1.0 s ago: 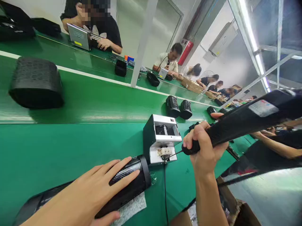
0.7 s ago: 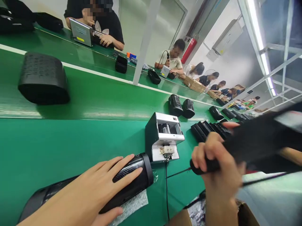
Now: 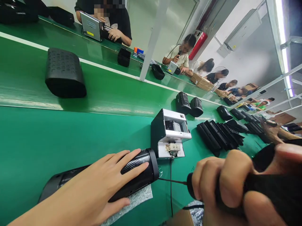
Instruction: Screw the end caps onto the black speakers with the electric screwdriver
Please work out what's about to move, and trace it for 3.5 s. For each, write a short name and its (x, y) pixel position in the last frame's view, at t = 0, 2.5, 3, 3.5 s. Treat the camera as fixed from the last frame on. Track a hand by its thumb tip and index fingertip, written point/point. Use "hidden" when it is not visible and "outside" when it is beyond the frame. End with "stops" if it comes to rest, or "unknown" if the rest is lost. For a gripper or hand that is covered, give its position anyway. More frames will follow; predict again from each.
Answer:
black electric screwdriver: (255, 190) hidden hidden (249, 174)
black speaker with end caps: (101, 181) (112, 181) (114, 180) (108, 184)
left hand: (120, 192)/(148, 165) (133, 201)/(149, 166) (133, 189)/(144, 175) (130, 176)/(148, 162)

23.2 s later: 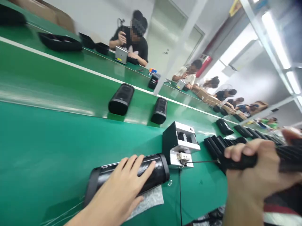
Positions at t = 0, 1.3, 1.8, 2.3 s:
black electric screwdriver: (267, 158) hidden (202, 171) (249, 164)
left hand: (136, 193)/(154, 165) (146, 186)/(156, 165) (150, 188)/(155, 166) (138, 186)/(155, 166)

